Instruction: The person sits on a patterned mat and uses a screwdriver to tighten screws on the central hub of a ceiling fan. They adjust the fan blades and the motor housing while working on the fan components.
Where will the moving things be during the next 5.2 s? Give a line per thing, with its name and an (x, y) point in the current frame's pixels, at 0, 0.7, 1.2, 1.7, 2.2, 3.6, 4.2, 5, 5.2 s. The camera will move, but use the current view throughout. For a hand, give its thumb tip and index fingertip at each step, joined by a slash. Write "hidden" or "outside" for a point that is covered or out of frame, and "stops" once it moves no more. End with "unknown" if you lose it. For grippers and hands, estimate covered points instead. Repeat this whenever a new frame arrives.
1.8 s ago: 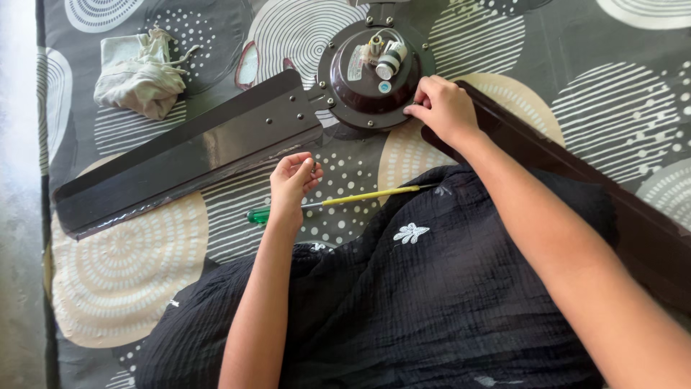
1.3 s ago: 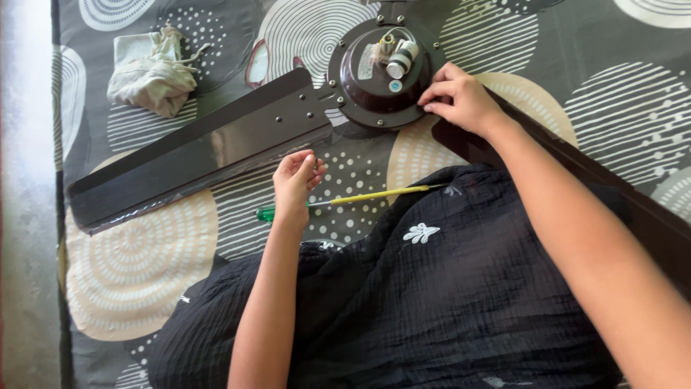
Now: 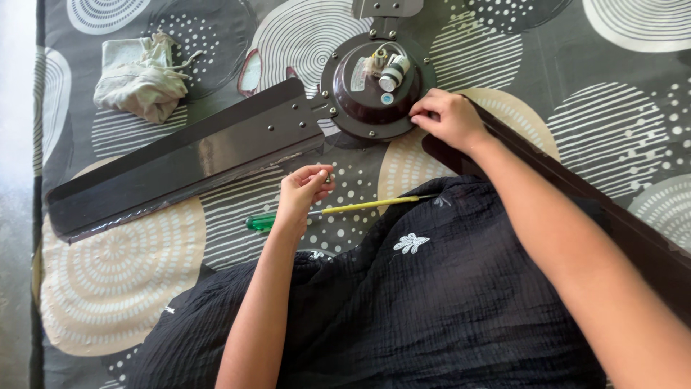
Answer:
small metal screw: (328, 178) (331, 179) (330, 171) (329, 174) (386, 146) (432, 96) (422, 94) hidden hidden
left hand: (325, 172)/(331, 170) (327, 171)/(330, 171) (324, 173)/(325, 167) (324, 174)/(323, 166) (378, 147)/(380, 143) (388, 160)/(389, 150) (373, 157)/(374, 148) stops
right hand: (414, 119)/(415, 114) (414, 122)/(418, 115) (408, 124)/(413, 118) (414, 119)/(417, 114) (426, 107)/(425, 102) (437, 92)/(434, 92) (429, 87)/(426, 87) (424, 94)/(425, 90) (424, 95)/(428, 91)

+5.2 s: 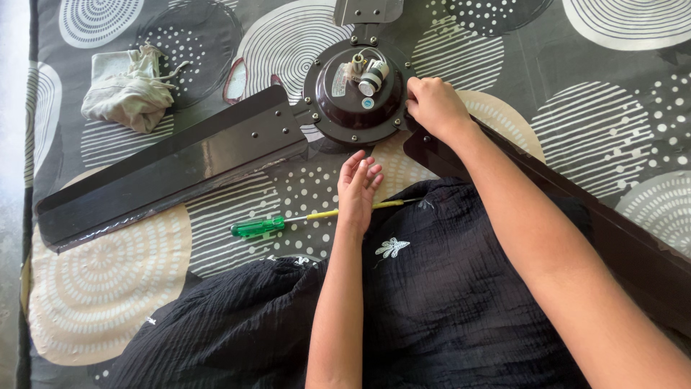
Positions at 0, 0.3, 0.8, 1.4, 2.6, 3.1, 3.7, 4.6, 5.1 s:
left hand: (363, 162)/(363, 153) (364, 162)/(363, 153) (361, 162)/(362, 152) (361, 161)/(361, 152) (361, 162)/(362, 154) (361, 162)/(362, 153) (359, 162)/(361, 153) (364, 163)/(364, 154) (425, 159)/(429, 161)

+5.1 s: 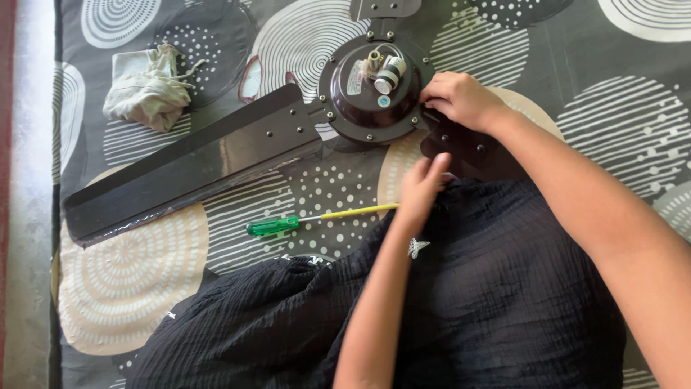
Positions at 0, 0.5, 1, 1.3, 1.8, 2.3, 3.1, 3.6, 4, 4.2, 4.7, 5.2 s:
dark brown fan blade: (491, 160) (494, 158) (485, 163) (495, 159) (493, 159) (516, 147) (490, 163) (606, 210) stops
left hand: (440, 158)/(444, 159) (451, 157)/(454, 159) (453, 155)/(453, 156) (452, 155)/(454, 157) (453, 156)/(454, 157) (453, 158)/(453, 151) (453, 156)/(455, 153) (449, 162)/(430, 154) (373, 204)/(360, 181) (375, 201)/(360, 183) (369, 196)/(357, 184) (311, 127)/(310, 131)
right hand: (430, 104)/(424, 100) (432, 104)/(421, 97) (415, 106)/(430, 97) (432, 104)/(433, 97) (426, 103)/(425, 97) (419, 104)/(431, 103) (429, 107)/(422, 100) (418, 104)/(428, 91) (423, 103)/(438, 103) (420, 105)/(435, 103) (422, 108)/(431, 102) (414, 110)/(423, 96)

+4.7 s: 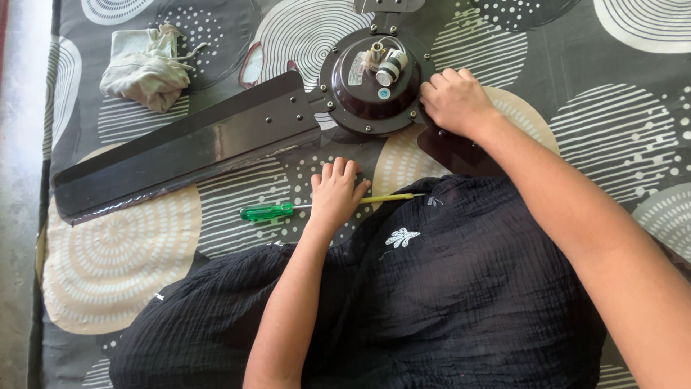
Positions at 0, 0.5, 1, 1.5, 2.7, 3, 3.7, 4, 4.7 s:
left hand: (367, 184)/(355, 172) (314, 112)/(312, 117) (333, 131)/(318, 111) (332, 169)/(313, 132) stops

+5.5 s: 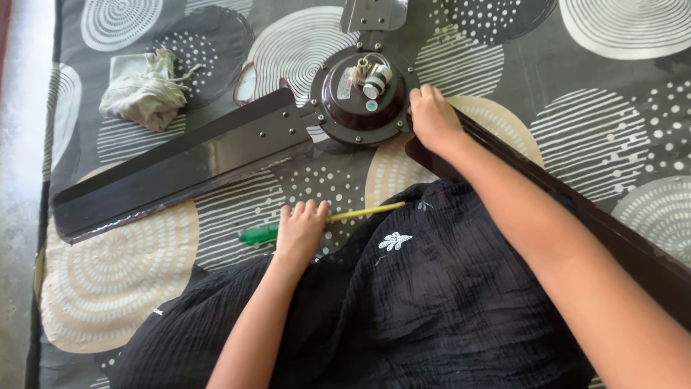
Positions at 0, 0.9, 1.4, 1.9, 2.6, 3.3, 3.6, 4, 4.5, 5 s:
green-handled screwdriver with yellow shaft: (328, 218) (313, 237) (326, 264) (335, 255) (341, 256) (342, 254) (347, 254) (410, 231) (545, 96) (506, 68)
left hand: (319, 222)/(322, 209) (306, 251)/(321, 252) (329, 262)/(336, 255) (338, 252)/(346, 248) (347, 245)/(348, 249) (349, 248)/(352, 244) (345, 248)/(359, 246) (408, 224)/(420, 227) (494, 129)/(509, 133) (363, 202)/(371, 199)
right hand: (411, 109)/(416, 103) (449, 100)/(446, 98) (411, 106)/(414, 100) (432, 102)/(422, 93) (402, 125)/(410, 120) (407, 121)/(417, 116) (415, 122)/(418, 117) (493, 236)/(470, 200) outside/(625, 53) outside/(581, 8)

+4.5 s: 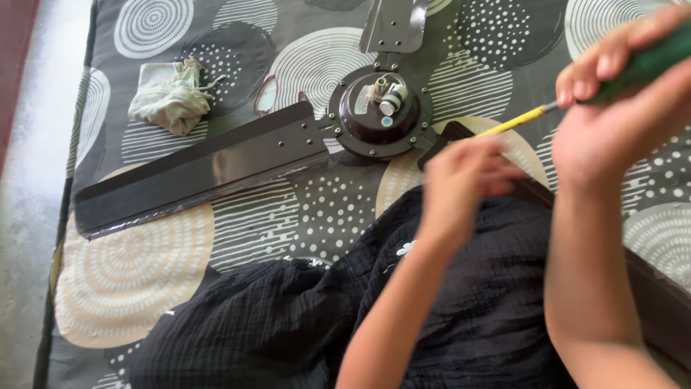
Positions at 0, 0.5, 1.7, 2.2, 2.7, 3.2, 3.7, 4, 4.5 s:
green-handled screwdriver with yellow shaft: (534, 113) (500, 86) (466, 64) (470, 67) (402, 79) (356, 274) (365, 251) stops
left hand: (488, 144)/(501, 148) (358, 210)/(365, 207) (459, 88)/(462, 66) (466, 84)/(451, 81) (414, 83)/(410, 78) (345, 249)/(354, 255) (342, 222)/(342, 225) (344, 129)/(340, 119) (341, 117)/(328, 118)
right hand: outside/(606, 81) (667, 42)/(568, 39) outside/(501, 12) outside (470, 49)/(461, 66) (407, 136)/(407, 134) (410, 133)/(406, 122) (419, 118)/(418, 109) (430, 93)/(427, 90)

